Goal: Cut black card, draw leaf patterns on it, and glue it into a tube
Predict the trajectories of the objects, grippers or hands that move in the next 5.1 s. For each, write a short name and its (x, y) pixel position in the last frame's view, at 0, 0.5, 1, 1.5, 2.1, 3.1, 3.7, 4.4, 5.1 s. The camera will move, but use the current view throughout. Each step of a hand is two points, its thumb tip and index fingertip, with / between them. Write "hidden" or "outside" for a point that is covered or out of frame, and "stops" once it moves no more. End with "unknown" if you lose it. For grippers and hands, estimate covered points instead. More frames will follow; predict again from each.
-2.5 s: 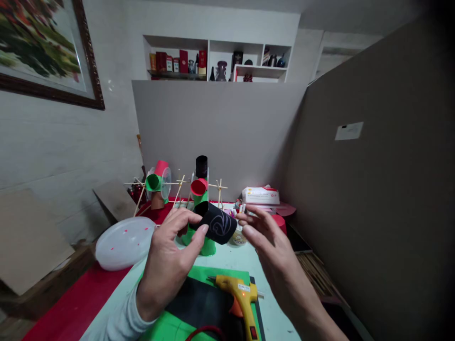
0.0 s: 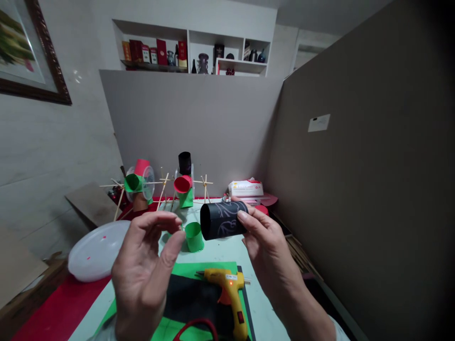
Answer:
black patterned card tube: (223, 220) (223, 220) (225, 218) (227, 218) (220, 222) (211, 228) (232, 210) (229, 215) (221, 222)
left hand: (178, 230)/(173, 217) (195, 230)/(201, 236) (195, 226)/(198, 249) (197, 228)/(192, 254) (181, 222)/(192, 242) (193, 230)/(193, 235) (173, 204)/(173, 201) (199, 227)/(208, 227) (206, 225)/(205, 221)
right hand: (241, 210)/(235, 211) (239, 213)/(235, 216) (239, 213)/(237, 211) (235, 211)/(238, 208) (236, 213)/(233, 215) (223, 224)/(227, 236) (248, 205)/(245, 207) (243, 208)/(242, 211) (233, 213)/(236, 219)

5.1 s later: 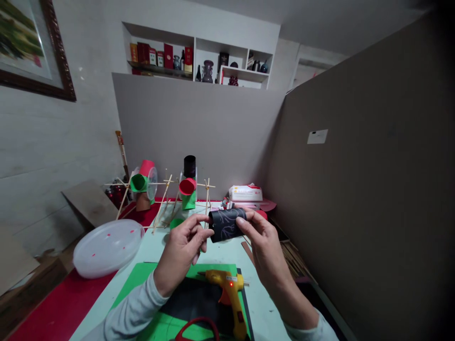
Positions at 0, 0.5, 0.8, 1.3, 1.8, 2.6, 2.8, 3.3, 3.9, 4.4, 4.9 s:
black patterned card tube: (227, 224) (225, 227) (239, 217) (241, 216) (233, 221) (226, 223) (228, 222) (214, 222) (221, 228) (225, 235) (224, 240)
left hand: (213, 226)/(211, 223) (213, 232)/(209, 247) (206, 227)/(202, 243) (185, 206)/(187, 205) (156, 192)/(151, 197) (219, 231)/(218, 225) (218, 230)/(215, 231) (202, 229)/(205, 216) (204, 229)/(210, 218) (209, 236)/(216, 222) (218, 237)/(221, 228)
right hand: (239, 217)/(241, 222) (234, 221)/(239, 228) (249, 213)/(252, 221) (251, 211)/(252, 218) (242, 215)/(241, 222) (239, 219)/(236, 225) (238, 219)/(237, 224) (232, 226)/(232, 225) (240, 238)/(242, 239) (245, 247)/(249, 250) (240, 262)/(238, 259)

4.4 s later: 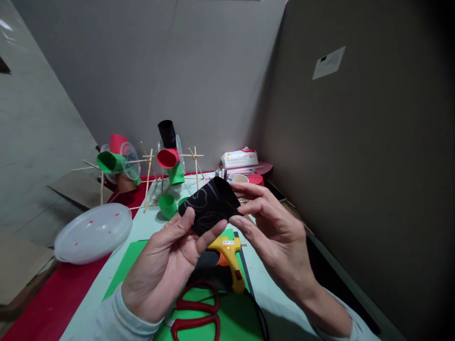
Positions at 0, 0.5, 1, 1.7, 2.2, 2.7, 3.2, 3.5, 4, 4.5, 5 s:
black patterned card tube: (209, 206) (207, 212) (205, 213) (205, 213) (218, 234) (221, 236) (224, 236) (214, 219) (214, 210) (219, 214) (215, 218)
left hand: (192, 209)/(199, 192) (200, 209)/(203, 198) (198, 211)/(202, 200) (201, 210)/(202, 200) (223, 226)/(226, 224) (229, 228)/(229, 227) (231, 230)/(227, 229) (208, 214)/(212, 209) (199, 213)/(202, 207) (194, 197)/(209, 198) (201, 204)/(216, 200)
right hand: (232, 216)/(236, 220) (229, 233)/(224, 231) (225, 237)/(223, 236) (231, 229)/(225, 226) (235, 224)/(221, 221) (236, 223)/(222, 223) (237, 217)/(223, 217) (243, 202)/(234, 197) (231, 218)/(231, 212) (236, 215)/(235, 212) (222, 226)/(229, 190)

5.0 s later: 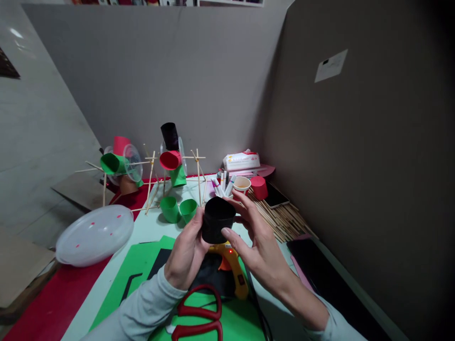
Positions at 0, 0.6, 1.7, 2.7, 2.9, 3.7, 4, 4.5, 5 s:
black patterned card tube: (218, 221) (214, 249) (145, 281) (170, 253) (165, 251) (157, 305) (152, 325) (149, 309) (149, 321)
left hand: (203, 206)/(219, 202) (189, 226)/(210, 220) (136, 247)/(147, 246) (164, 263)/(163, 261) (158, 262)/(160, 259) (148, 260)/(158, 252) (157, 282)/(159, 294) (149, 273)/(142, 294) (153, 279)/(151, 300)
right hand: (225, 229)/(232, 192) (202, 266)/(215, 203) (156, 272)/(138, 254) (182, 239)/(181, 225) (194, 230)/(195, 227) (165, 290)/(180, 289) (156, 307)/(169, 297) (154, 307)/(175, 293) (155, 299)/(166, 291)

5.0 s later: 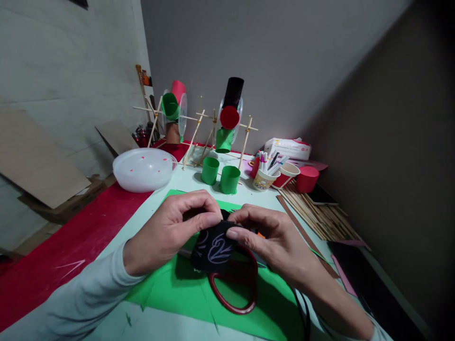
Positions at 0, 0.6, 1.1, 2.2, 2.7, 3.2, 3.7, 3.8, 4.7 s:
black patterned card tube: (215, 246) (230, 207) (225, 207) (215, 209) (208, 207) (205, 202) (190, 185) (188, 184) (197, 188)
yellow hot glue gun: (294, 226) (294, 226) (294, 226) (294, 226) (294, 226) (294, 226) (294, 226) (289, 227) (304, 197)
left hand: (223, 212)/(217, 230) (213, 195)/(212, 207) (227, 212)/(222, 197) (200, 201)/(217, 194) (200, 199)/(215, 193) (203, 201)/(210, 190) (197, 186)/(197, 166) (197, 186)/(194, 163) (199, 194)/(209, 182)
right hand: (223, 230)/(225, 229) (247, 201)/(248, 203) (241, 205)/(237, 210) (233, 216)/(238, 212) (231, 224)/(229, 212) (237, 225)/(220, 213) (280, 211)/(282, 219) (269, 225)/(278, 232) (287, 224)/(280, 229)

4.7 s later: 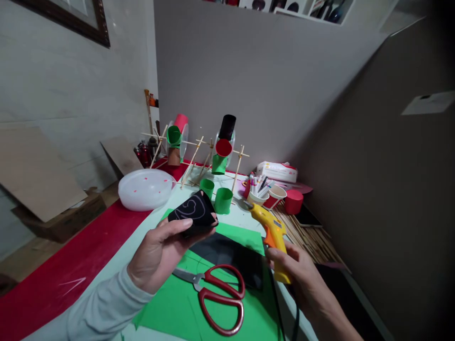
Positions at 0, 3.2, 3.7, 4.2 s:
left hand: (195, 219)/(203, 209) (207, 233)/(209, 220) (203, 224)/(208, 201) (204, 217)/(205, 203)

